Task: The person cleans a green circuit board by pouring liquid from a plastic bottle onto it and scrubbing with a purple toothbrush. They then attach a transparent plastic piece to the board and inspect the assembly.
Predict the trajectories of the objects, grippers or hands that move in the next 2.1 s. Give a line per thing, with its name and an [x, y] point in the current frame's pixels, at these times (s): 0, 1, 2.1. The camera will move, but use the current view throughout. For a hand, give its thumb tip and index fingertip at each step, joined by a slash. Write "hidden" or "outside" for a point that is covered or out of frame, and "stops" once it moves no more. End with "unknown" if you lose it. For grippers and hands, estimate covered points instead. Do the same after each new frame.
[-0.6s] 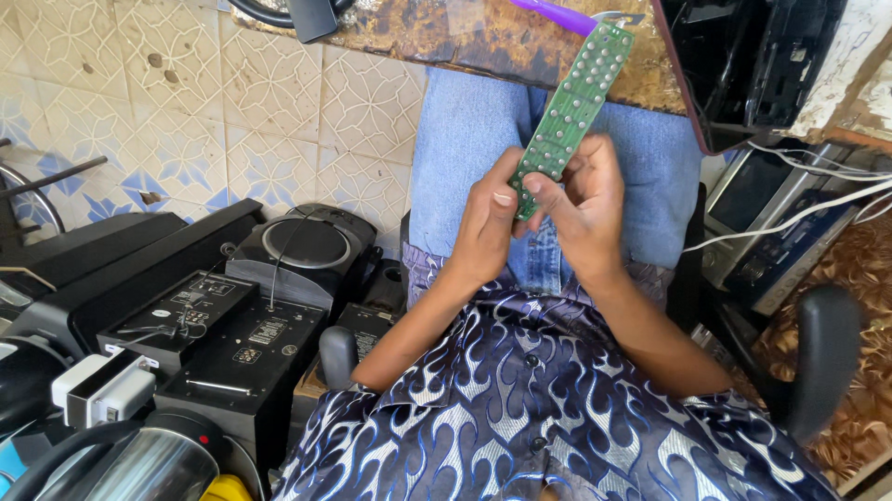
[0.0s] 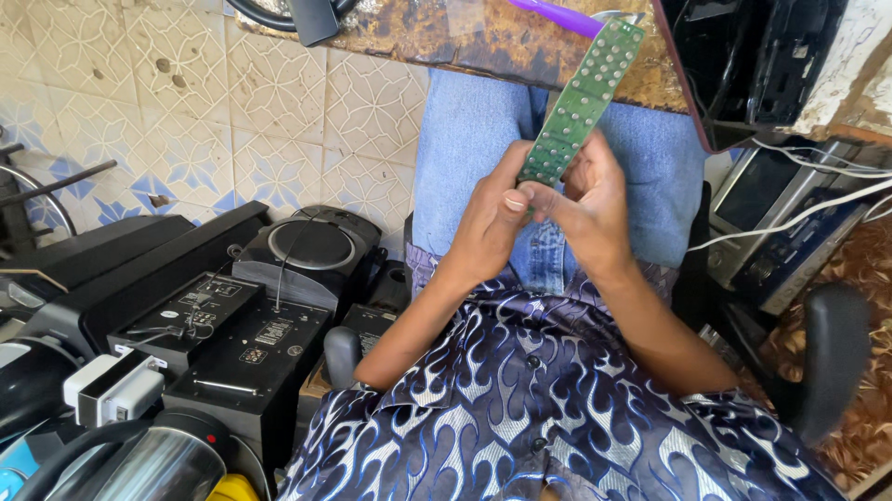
green circuit board: [580, 103] [620, 143] [565, 106]
left hand: [526, 191]/[562, 168] [577, 209]/[570, 207] [487, 201]/[557, 170]
right hand: [521, 187]/[549, 142] [694, 73]/[638, 104] [521, 170]/[544, 144]

